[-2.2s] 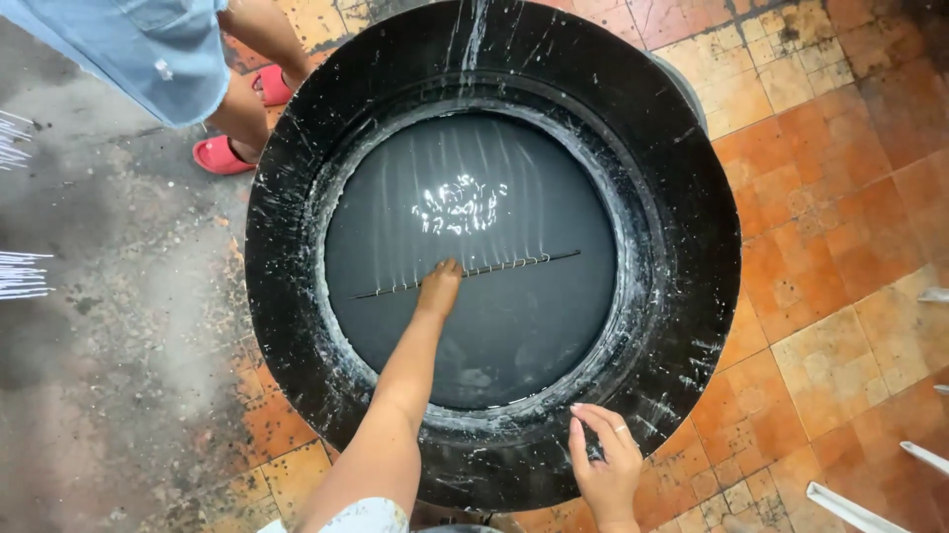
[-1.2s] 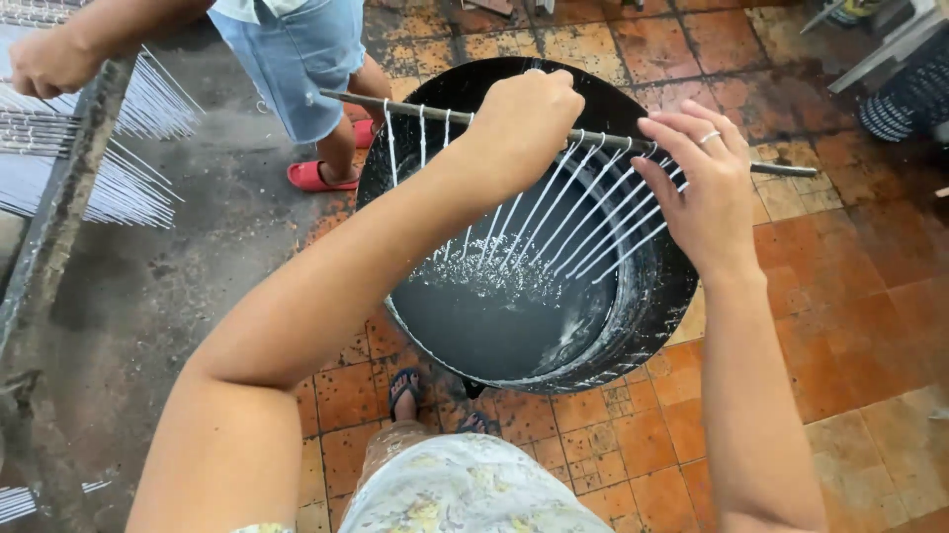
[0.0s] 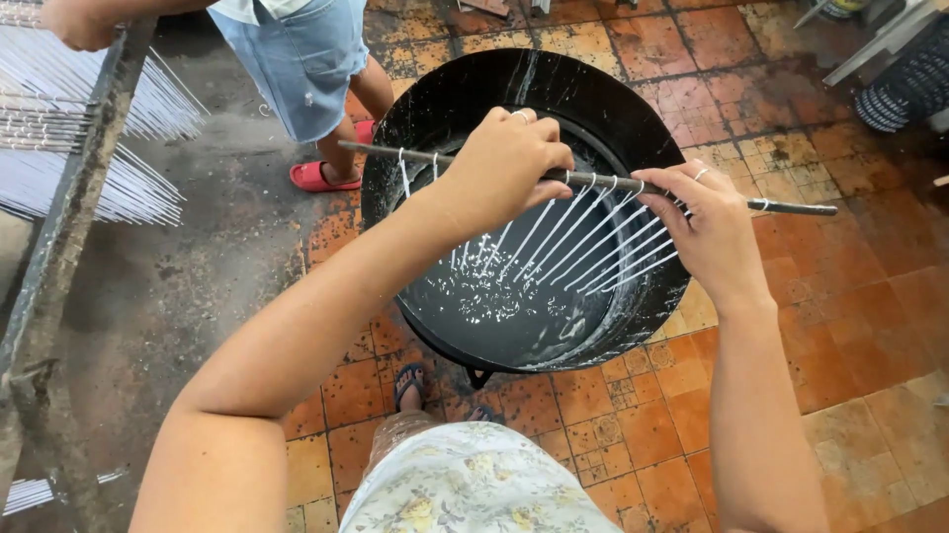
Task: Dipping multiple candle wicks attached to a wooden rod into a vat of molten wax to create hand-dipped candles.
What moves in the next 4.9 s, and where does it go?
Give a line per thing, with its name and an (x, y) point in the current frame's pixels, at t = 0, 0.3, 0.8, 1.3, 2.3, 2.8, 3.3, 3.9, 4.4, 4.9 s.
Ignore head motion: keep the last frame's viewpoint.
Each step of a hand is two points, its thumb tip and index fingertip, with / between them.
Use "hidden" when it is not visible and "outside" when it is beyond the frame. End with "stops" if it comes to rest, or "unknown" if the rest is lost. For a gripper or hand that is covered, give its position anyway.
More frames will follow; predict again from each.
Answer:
wooden rod with white candle wicks: (587, 179) (560, 173) (534, 140) (502, 236) (523, 168) (568, 134) (574, 191) (560, 199) (567, 209) (570, 206)
left hand: (567, 194)/(563, 167) (549, 180)/(544, 166) (524, 147)/(522, 135) (494, 240)/(492, 233) (512, 176)/(508, 170) (555, 143)/(547, 127) (558, 198)/(551, 179) (578, 206)/(574, 192) (531, 210)/(525, 198) (548, 217)/(551, 202)
right hand: (644, 196)/(639, 179) (622, 210)/(635, 167) (555, 309)/(563, 289) (567, 304)/(569, 293) (560, 309)/(561, 301) (634, 167)/(638, 146) (645, 216)/(640, 197) (626, 217)/(623, 207) (627, 226)/(623, 214) (626, 225)/(622, 207)

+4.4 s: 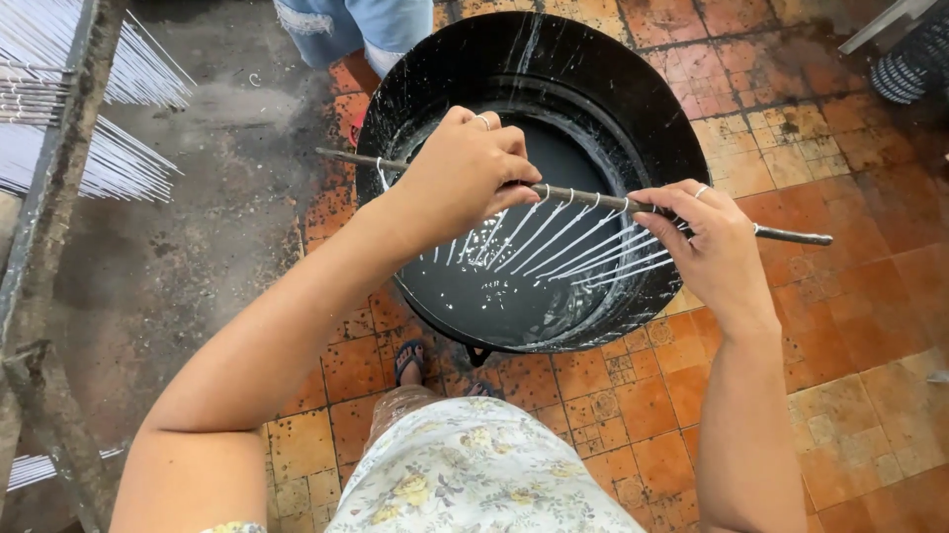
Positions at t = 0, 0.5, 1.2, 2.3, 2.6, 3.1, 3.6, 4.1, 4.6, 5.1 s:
wooden rod with white candle wicks: (574, 195) (578, 191) (520, 131) (520, 123) (545, 90) (552, 173) (563, 183) (571, 183) (573, 181) (584, 181)
left hand: (536, 196)/(529, 183) (554, 202)/(557, 186) (509, 131)/(509, 136) (516, 130)/(515, 119) (515, 83)/(530, 97) (519, 166)/(539, 177) (512, 178)/(506, 147) (507, 178)/(500, 158) (466, 167)/(468, 150) (461, 266)/(465, 257)
right hand: (638, 214)/(634, 201) (637, 213)/(633, 193) (538, 295)/(546, 276) (541, 293)/(544, 276) (628, 158)/(636, 135) (606, 194)/(603, 174) (620, 206)/(616, 188) (621, 207)/(619, 188) (624, 200)/(621, 183) (633, 202)/(631, 183)

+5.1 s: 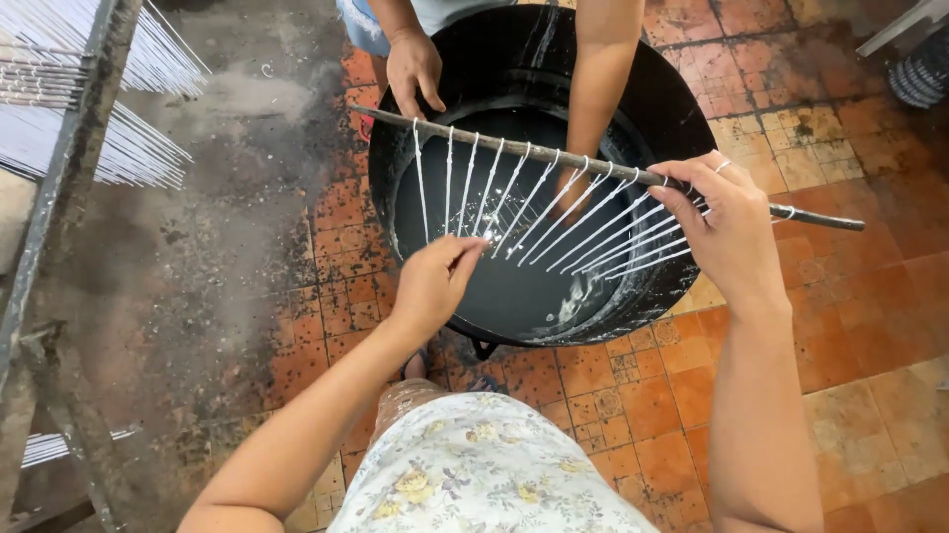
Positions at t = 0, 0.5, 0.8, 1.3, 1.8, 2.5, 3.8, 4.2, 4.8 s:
wooden rod with white candle wicks: (605, 167) (609, 167) (609, 168) (609, 168) (613, 177) (582, 177) (498, 211) (531, 140) (584, 41)
left hand: (477, 251)/(480, 243) (477, 257)/(468, 220) (473, 259)/(469, 223) (467, 271)/(464, 241) (615, 172)/(608, 157) (571, 186)/(568, 175) (497, 214)/(496, 210) (530, 145)/(526, 145) (599, 53)/(584, 39)
right hand: (655, 189)/(653, 170) (659, 189)/(656, 171) (658, 190)/(655, 173) (659, 193)/(655, 173) (659, 202)/(658, 181) (628, 204)/(650, 164) (569, 284)/(569, 275) (568, 287)/(566, 278) (564, 300)/(559, 296)

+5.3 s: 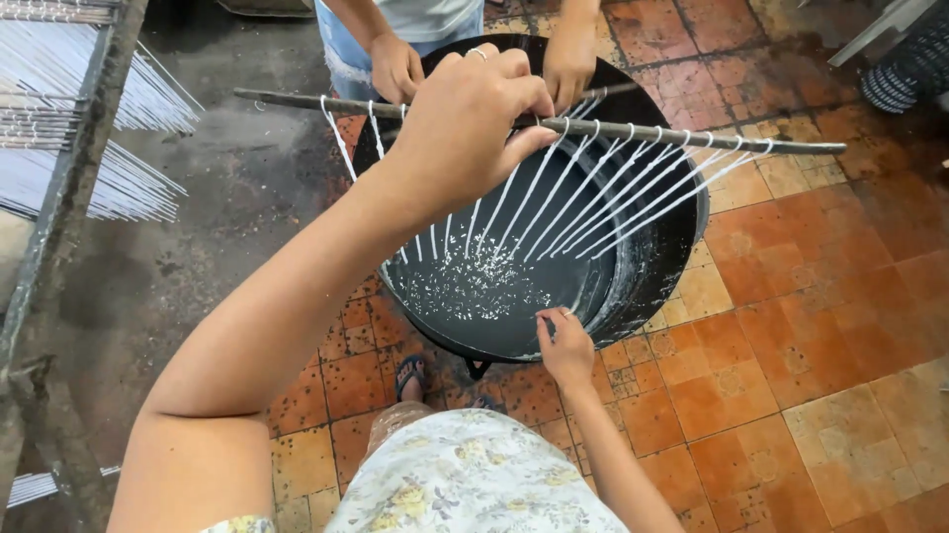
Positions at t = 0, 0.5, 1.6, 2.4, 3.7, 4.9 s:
wooden rod with white candle wicks: (540, 123) (547, 166) (539, 197) (523, 194) (505, 207) (541, 162)
left hand: (559, 135)/(540, 119) (559, 171)/(544, 161) (543, 208)/(537, 193) (523, 199)/(519, 192) (502, 210)/(498, 212) (540, 175)/(530, 156)
right hand: (541, 319)/(538, 316) (542, 317)/(541, 317) (538, 315)/(544, 325) (537, 314)/(544, 327) (546, 310)/(546, 319) (582, 177)/(579, 158)

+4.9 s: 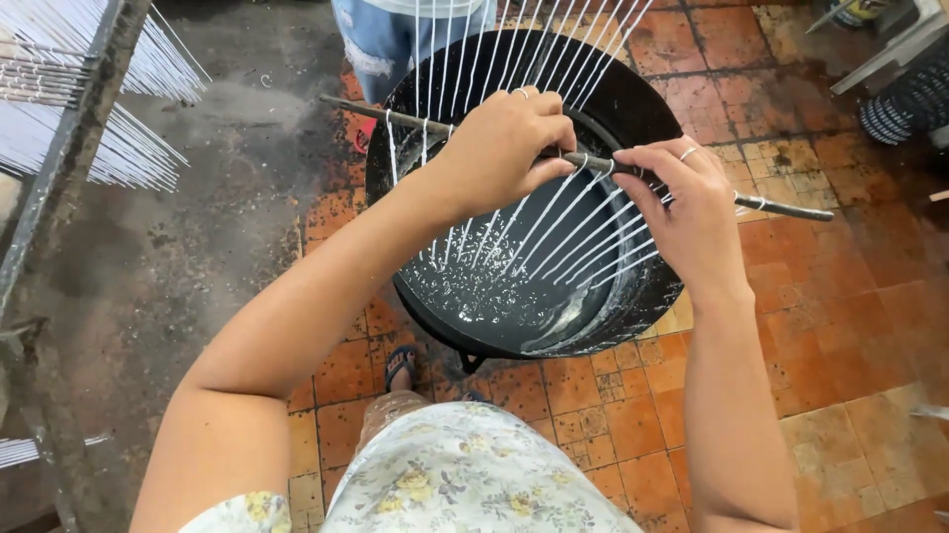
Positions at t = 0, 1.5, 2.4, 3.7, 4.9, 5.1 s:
wooden rod with white candle wicks: (577, 157) (604, 198) (561, 234) (501, 218) (583, 126) (606, 114)
left hand: (573, 170)/(564, 150) (579, 204)/(584, 183) (542, 237)/(549, 222) (481, 217)/(488, 217) (571, 136)/(565, 122) (585, 120)/(580, 109)
right hand: (618, 175)/(617, 156) (630, 210)/(627, 197) (588, 287)/(592, 274) (541, 294)/(544, 293) (540, 308)/(539, 312) (539, 311)/(538, 310)

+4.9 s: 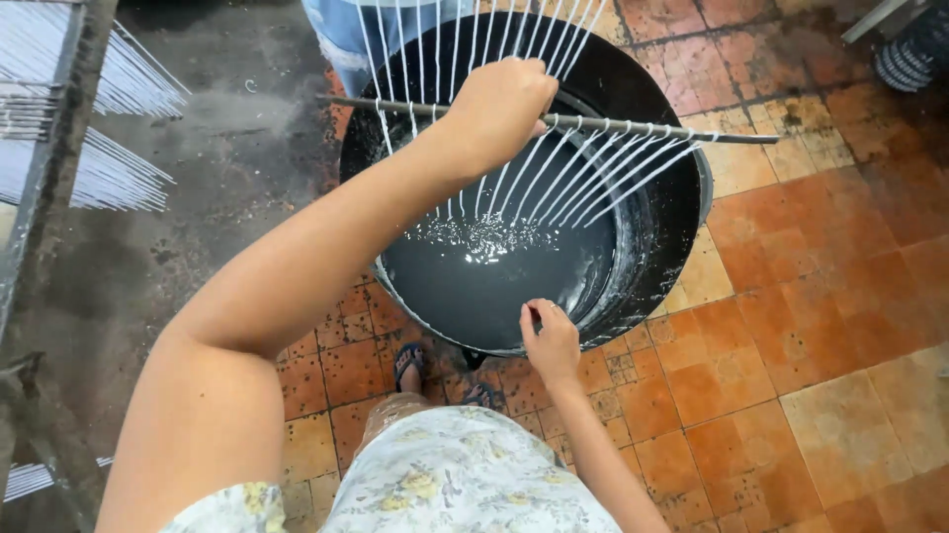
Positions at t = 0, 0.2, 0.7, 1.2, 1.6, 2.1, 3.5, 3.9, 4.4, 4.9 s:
wooden rod with white candle wicks: (549, 120) (568, 109) (574, 139) (563, 141) (557, 136) (562, 139) (561, 163) (514, 135) (499, 187) (482, 220)
left hand: (538, 131)/(529, 118) (547, 116)/(537, 106) (540, 142)/(544, 129) (533, 147)/(536, 134) (534, 140)/(531, 130) (541, 143)/(534, 132) (539, 173)/(532, 158) (507, 143)/(506, 128) (491, 194)/(488, 186) (464, 225)/(469, 220)
right hand: (526, 310)/(526, 313) (525, 312)/(525, 311) (520, 314)/(522, 314) (519, 314)/(522, 309) (519, 314)/(558, 274) (523, 310)/(554, 269) (520, 308)/(521, 303) (519, 304)/(521, 299) stops

